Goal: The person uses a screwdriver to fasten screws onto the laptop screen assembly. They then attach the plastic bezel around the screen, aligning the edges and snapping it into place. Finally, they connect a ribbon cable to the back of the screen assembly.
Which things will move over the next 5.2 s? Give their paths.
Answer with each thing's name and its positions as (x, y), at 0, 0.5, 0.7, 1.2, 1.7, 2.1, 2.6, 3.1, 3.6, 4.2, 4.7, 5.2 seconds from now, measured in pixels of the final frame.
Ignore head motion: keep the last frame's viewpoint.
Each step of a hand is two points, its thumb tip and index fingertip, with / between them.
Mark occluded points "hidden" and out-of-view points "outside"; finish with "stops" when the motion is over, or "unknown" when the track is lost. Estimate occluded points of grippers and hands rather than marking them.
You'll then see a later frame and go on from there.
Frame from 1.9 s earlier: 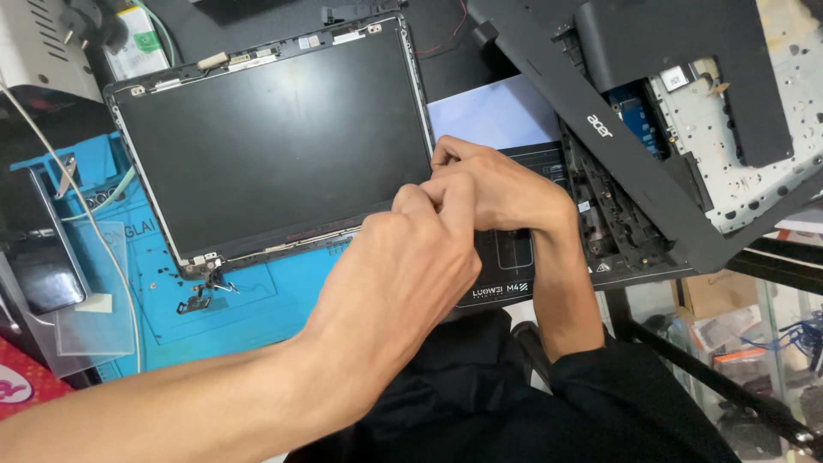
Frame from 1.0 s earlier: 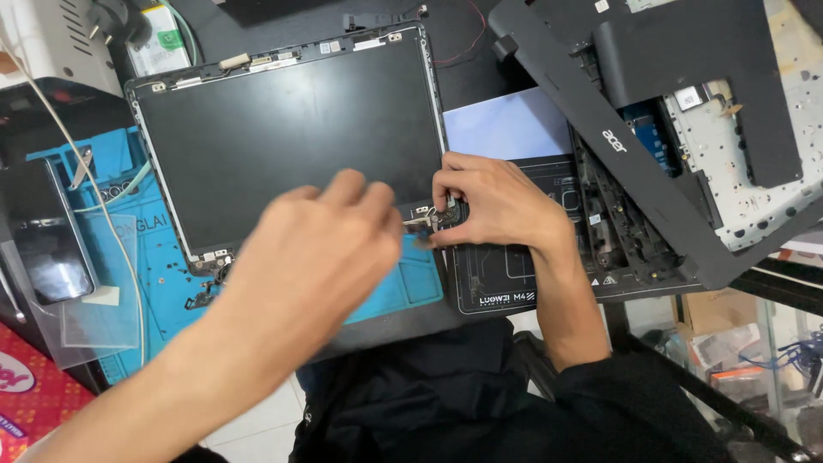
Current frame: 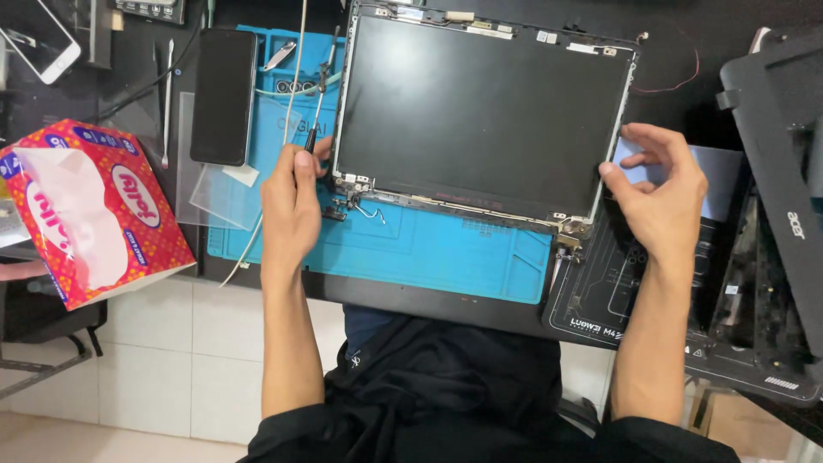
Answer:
black-handled screwdriver: (316, 116) (267, 137) (257, 187) (238, 222) (455, 200) (472, 197) (473, 196) (478, 191) (481, 189) (479, 188) (545, 171) (556, 169)
left hand: (301, 149)/(315, 167) (246, 166)/(266, 180) (226, 210)/(228, 204) (205, 248)/(199, 243) (410, 205)/(417, 184) (434, 203)/(441, 184) (436, 201)/(443, 182) (436, 195)/(447, 174) (441, 194)/(452, 173) (438, 191)/(450, 168) (514, 173)/(511, 154) (522, 173)/(520, 157)
right hand: (602, 167)/(631, 127) (593, 173)/(617, 133) (593, 175)/(617, 134) (595, 170)/(621, 130) (551, 220)/(550, 189) (548, 209)/(548, 196) (553, 205)/(549, 192) (560, 199)/(550, 189) (558, 197)/(549, 190) (554, 197)/(546, 191) (574, 188)/(571, 178) (583, 184)/(575, 175)

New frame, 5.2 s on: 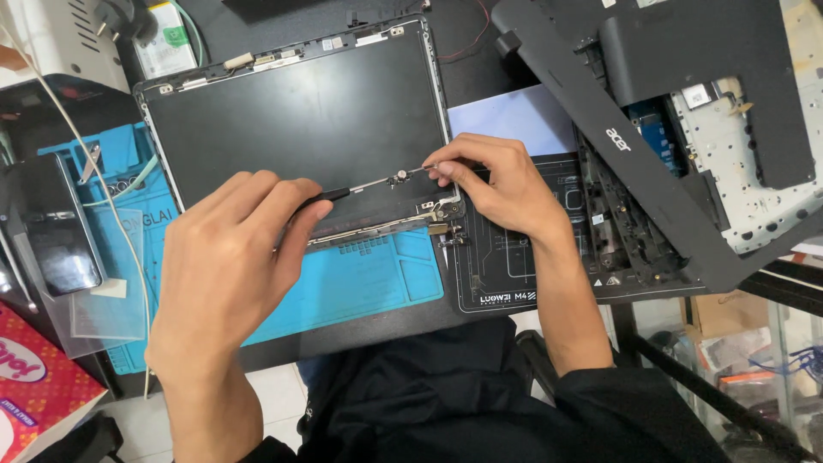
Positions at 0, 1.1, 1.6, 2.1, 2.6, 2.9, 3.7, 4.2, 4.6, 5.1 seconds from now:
black-handled screwdriver: (358, 189) (421, 226) (462, 217) hidden hidden hidden hidden hidden (313, 224) (116, 278)
left hand: (324, 208)/(311, 196) (360, 249)/(379, 220) (390, 257)/(397, 238) (432, 245)/(414, 242) (464, 241)/(462, 202) (458, 225)/(440, 219) (464, 239)/(451, 229) (438, 231)/(427, 229) (315, 224)/(300, 228) (163, 296)/(165, 300)
right hand: (440, 167)/(430, 161) (448, 167)/(439, 141) (446, 175)/(436, 143) (446, 177)/(432, 144) (446, 181)/(436, 145) (460, 184)/(437, 145) (451, 179)/(439, 146) (447, 180)/(437, 146) (450, 177)/(440, 143) (450, 173)/(442, 121)

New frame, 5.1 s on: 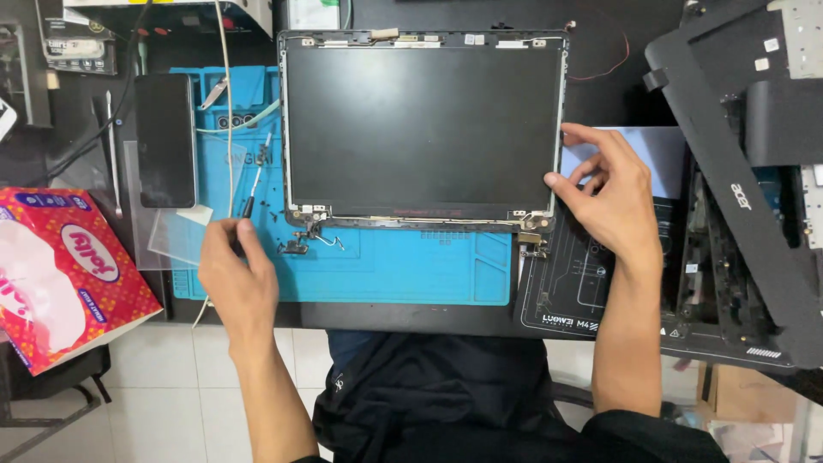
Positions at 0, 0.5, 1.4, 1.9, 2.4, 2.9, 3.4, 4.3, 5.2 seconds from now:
black Acer plastic bezel: (772, 167) (772, 167) outside outside (820, 182) (603, 147) (470, 111) (406, 151) (407, 151)
black-handled screwdriver: (255, 186) (264, 194) (280, 191) (283, 190) (285, 189) (288, 157) stops
left hand: (243, 223)/(241, 227) (265, 224)/(251, 231) (257, 234)/(247, 243) (259, 229)/(248, 241) (261, 225)/(251, 232) (254, 218)/(260, 216) (295, 188)/(304, 176) (286, 187)/(286, 176) (294, 193)/(280, 185)
right hand: (550, 182)/(562, 131) (554, 182)/(565, 138) (677, 181)/(749, 127) (678, 192)/(745, 145) (675, 208)/(729, 165) (521, 267)/(524, 227) (438, 251)/(424, 216) (563, 210)/(570, 185) (556, 211)/(565, 189)

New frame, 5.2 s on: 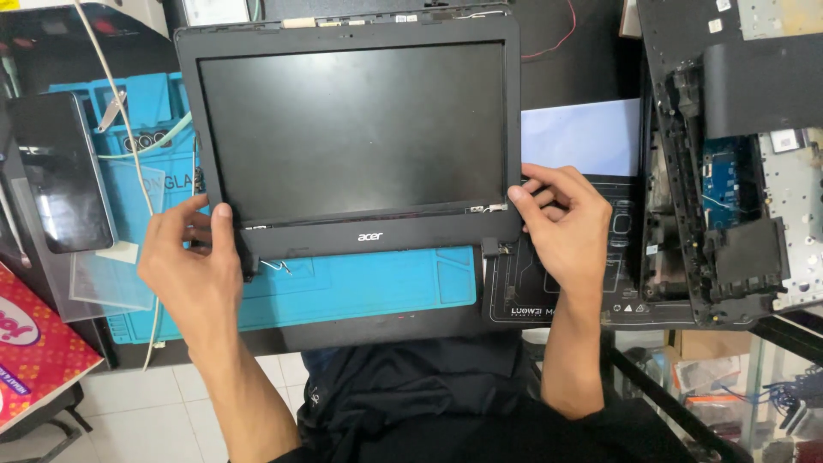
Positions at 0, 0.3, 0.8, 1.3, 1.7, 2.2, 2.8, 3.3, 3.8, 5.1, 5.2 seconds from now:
laptop screen assembly: (356, 131) (356, 131) (356, 131) (356, 131) (356, 117) (347, 118) (375, 169) (369, 174) (366, 167) (353, 162) (354, 161)
black Acer plastic bezel: (355, 134) (363, 125) (356, 120) (355, 123) (357, 120) (348, 119) (376, 163) (371, 168) (368, 163) (354, 158) (355, 157)
left hand: (223, 206)/(204, 200) (215, 204)/(196, 195) (216, 196)/(199, 189) (216, 197)/(201, 190) (210, 173)/(191, 164) (204, 185)/(186, 174) (119, 161)/(136, 158) (47, 66)/(81, 68) (119, 63)/(98, 64) (84, 52)/(123, 66) (82, 46)/(123, 59)
right hand: (514, 193)/(522, 168) (529, 190)/(540, 168) (521, 165)/(528, 142) (518, 168)/(525, 147) (514, 137)/(528, 106) (518, 111)/(531, 100) (628, 109)/(602, 99) (639, 52)/(625, 36) (584, 26)/(603, 34) (315, 19)/(338, 14) (302, 21)/(320, 12)

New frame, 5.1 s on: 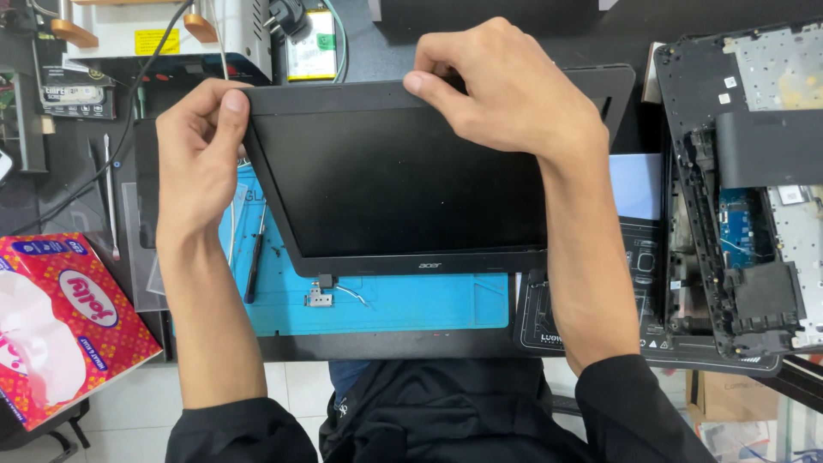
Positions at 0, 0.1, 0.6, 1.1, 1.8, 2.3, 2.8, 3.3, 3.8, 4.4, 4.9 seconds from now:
laptop screen assembly: (424, 183) (425, 182) (426, 186) (428, 205) (419, 192) (426, 180) (424, 176) (429, 158) stops
black Acer plastic bezel: (424, 180) (425, 179) (426, 184) (428, 205) (419, 191) (426, 180) (423, 177) (429, 160) stops
small silver-beige foam pad: hidden hidden hidden (413, 274) (413, 274) (424, 316) (433, 291) (407, 203) (447, 203) (507, 205) (545, 147)
left hand: (242, 92)/(259, 104) (244, 89)/(261, 99) (291, 117)/(279, 91) (304, 170)/(272, 137) (282, 131)/(259, 102) (428, 330)/(411, 318) (432, 300)/(419, 292) (406, 213)/(400, 212) (433, 212)/(433, 205) (448, 203)/(451, 200) (453, 208)/(454, 204)
right hand: (410, 81)/(424, 80) (402, 83)/(412, 78) (406, 116)/(404, 73) (453, 150)/(453, 101) (447, 131)/(442, 89) (443, 118)/(433, 74) (442, 117)/(423, 83) (430, 195)/(412, 152) (448, 211)/(445, 195) (497, 202)/(488, 190) (540, 167)/(542, 152)

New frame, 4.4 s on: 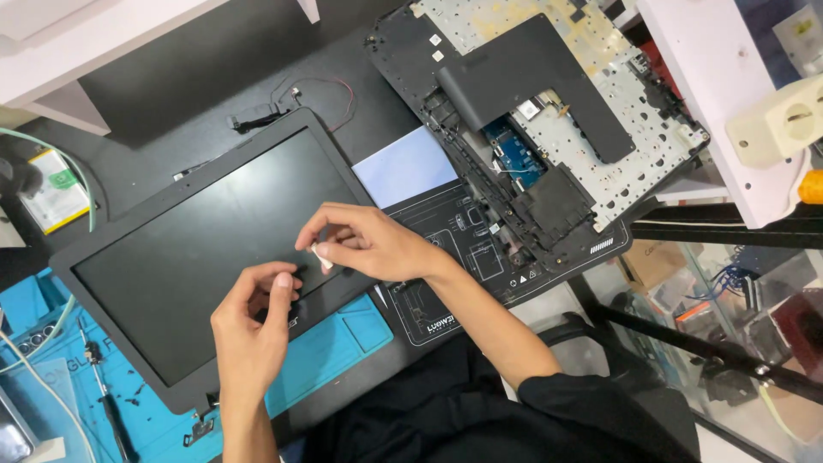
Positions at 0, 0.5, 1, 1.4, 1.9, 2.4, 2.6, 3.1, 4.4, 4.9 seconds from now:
laptop screen assembly: (219, 255) (219, 255) (219, 255) (219, 255) (219, 255) (217, 266) (224, 264) (235, 264) (182, 306) (193, 313)
black Acer plastic bezel: (219, 257) (219, 257) (219, 257) (219, 257) (219, 257) (216, 268) (224, 266) (234, 265) (179, 306) (190, 312)
small silver-beige foam pad: (321, 256) (329, 183) (337, 116) (254, 62) (280, 36) hidden hidden hidden hidden hidden
left hand: (285, 275)/(290, 268) (291, 277)/(295, 270) (278, 288)/(281, 281) (245, 309)/(248, 303) (242, 314)/(245, 307) (149, 308)/(130, 294) (128, 295)/(80, 280) (109, 284)/(72, 276) outside/(16, 308) outside
right hand: (319, 254)/(307, 247) (344, 197)/(338, 184) (337, 118)/(326, 101) (259, 64)/(243, 49) (283, 36)/(284, 28) (248, 172)/(235, 142) (266, 154)/(260, 126) (309, 132)/(306, 105) (222, 137)/(236, 126) (94, 262)/(104, 247)

